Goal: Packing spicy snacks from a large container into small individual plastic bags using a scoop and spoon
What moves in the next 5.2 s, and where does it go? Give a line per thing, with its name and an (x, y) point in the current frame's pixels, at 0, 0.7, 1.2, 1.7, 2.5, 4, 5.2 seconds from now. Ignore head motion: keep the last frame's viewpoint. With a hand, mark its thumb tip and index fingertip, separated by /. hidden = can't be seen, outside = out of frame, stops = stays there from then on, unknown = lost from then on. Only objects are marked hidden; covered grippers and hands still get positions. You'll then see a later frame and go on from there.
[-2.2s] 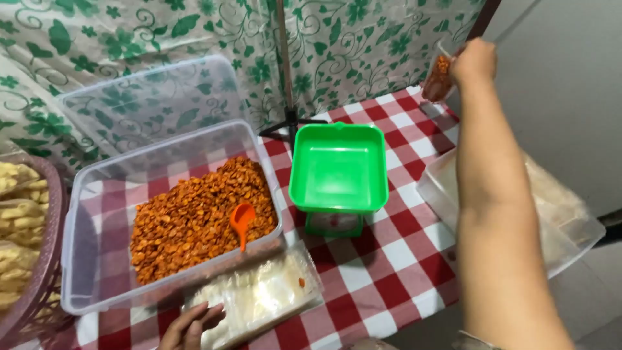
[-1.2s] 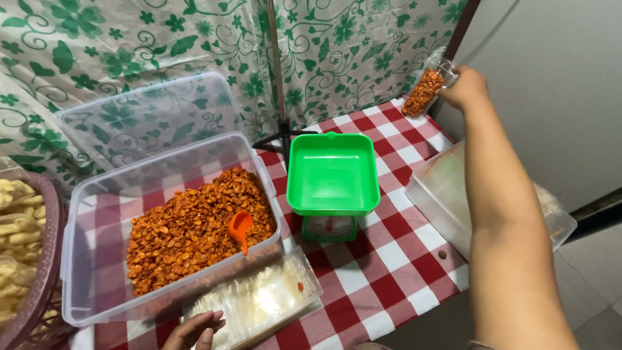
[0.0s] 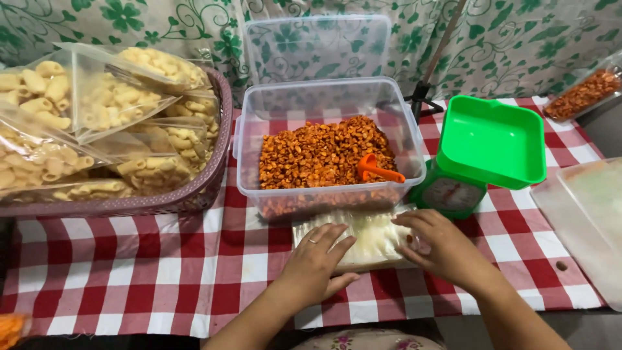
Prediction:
small clear plastic bag: (374, 236) (408, 232) (429, 210) (369, 244) (307, 216) (347, 165) (344, 153)
left hand: (358, 277)/(353, 240) (364, 260)/(361, 235) (378, 275)/(357, 206) (390, 307)/(351, 218) (400, 255)/(387, 204) (347, 160)/(353, 139) (299, 164)/(279, 124)
right hand: (396, 250)/(393, 220) (430, 248)/(416, 233) (458, 233)/(442, 220) (407, 262)/(376, 224) (368, 231)/(373, 215) (368, 192)/(369, 165) (380, 187)/(381, 147)

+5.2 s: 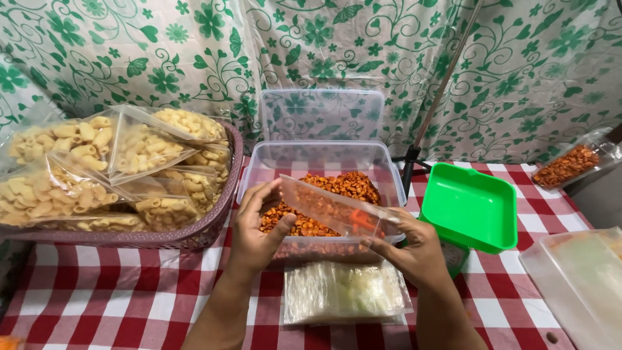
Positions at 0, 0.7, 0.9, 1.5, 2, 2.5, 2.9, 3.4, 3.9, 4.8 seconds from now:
small clear plastic bag: (332, 209) (332, 210) (330, 212) (327, 217) (325, 217) (325, 219) (323, 216) (326, 210) stops
left hand: (292, 216)/(280, 180) (276, 204)/(273, 191) (279, 200)/(272, 194) (277, 202)/(276, 195) (272, 204)/(272, 207) (272, 207)/(273, 203) (268, 202)/(267, 204) (265, 203)/(268, 190) (282, 209)/(281, 201) (281, 211)/(275, 196)
right hand: (364, 241)/(366, 205) (359, 243)/(361, 210) (355, 247)/(358, 212) (351, 248)/(354, 216) (359, 248)/(360, 215) (362, 249)/(362, 215) (356, 250)/(359, 216) (361, 245)/(363, 211) stops

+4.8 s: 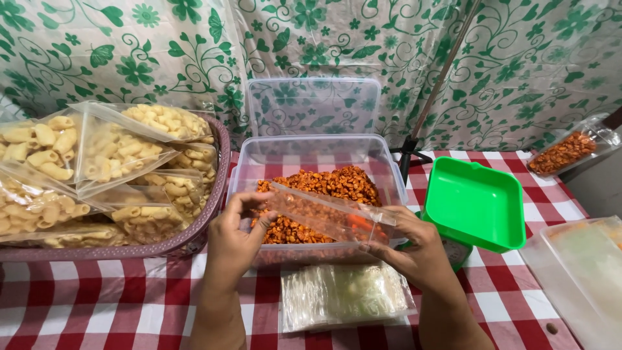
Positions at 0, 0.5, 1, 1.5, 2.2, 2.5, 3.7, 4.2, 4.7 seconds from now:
small clear plastic bag: (328, 213) (326, 219) (319, 218) (323, 209) (317, 227) (300, 216) (294, 209) (276, 248) (312, 115)
left hand: (274, 215)/(267, 198) (268, 205)/(265, 198) (260, 202)/(260, 203) (320, 246)/(265, 188) (335, 239)/(313, 198) (330, 233)/(296, 187) (328, 228)/(301, 184) (308, 258)/(282, 222) (335, 126)/(314, 104)
right hand: (363, 248)/(366, 214) (358, 253)/(361, 229) (355, 252)/(358, 224) (353, 245)/(361, 221) (348, 256)/(350, 224) (358, 268)/(355, 220) unknown

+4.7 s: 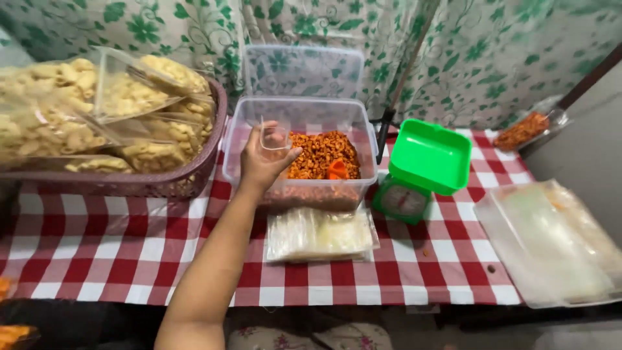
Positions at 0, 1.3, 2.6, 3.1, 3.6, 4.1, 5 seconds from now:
small clear plastic bag: (275, 140) (259, 224) (257, 224) (259, 224) (259, 225) (270, 216) (264, 219)
orange plastic scoop: (337, 171) (337, 171) (321, 220) (321, 221) (338, 202) (289, 210) (296, 222)
left hand: (298, 151)/(278, 128) (287, 236)/(257, 205) (282, 241)/(252, 207) (282, 242)/(254, 207) (281, 243)/(254, 206) (288, 236)/(259, 199) (280, 231)/(240, 201)

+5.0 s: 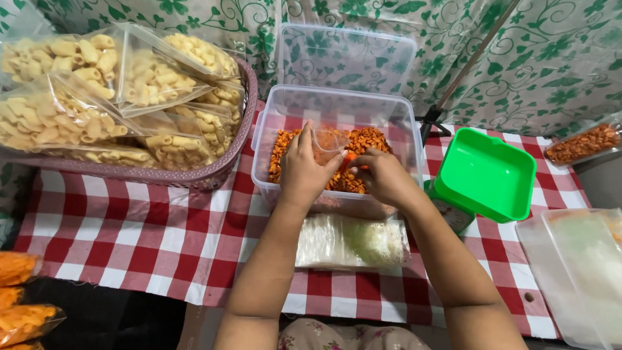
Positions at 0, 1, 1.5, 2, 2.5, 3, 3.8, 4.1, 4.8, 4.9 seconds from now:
orange plastic scoop: (349, 159) (403, 149) (374, 119) (378, 119) (347, 173) (386, 163) (383, 116) (360, 124) (350, 149) (351, 157)
left hand: (343, 156)/(308, 123) (347, 160)/(317, 127) (347, 161)/(321, 131) (343, 159)/(317, 132) (347, 159)/(313, 125) (346, 159)/(316, 127) (347, 159)/(318, 128) (347, 158)/(314, 130) stops
right hand: (354, 170)/(352, 166) (431, 123)/(431, 113) (393, 114)/(389, 104) (378, 163)/(367, 157) (358, 174)/(352, 173) (394, 144)/(385, 148) (413, 104)/(410, 99) (357, 167)/(351, 158) (354, 163)/(349, 158) (353, 167)/(348, 163)

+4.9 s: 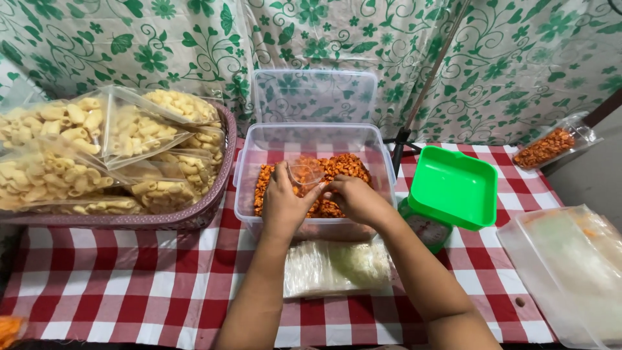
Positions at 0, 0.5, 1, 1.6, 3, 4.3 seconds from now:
orange plastic scoop: (328, 186) (342, 186) stops
right hand: (331, 195)/(326, 192) (331, 183)/(330, 192) (334, 178)/(335, 191) (331, 183)/(336, 195) (327, 188)/(333, 197) (328, 187)/(333, 196)

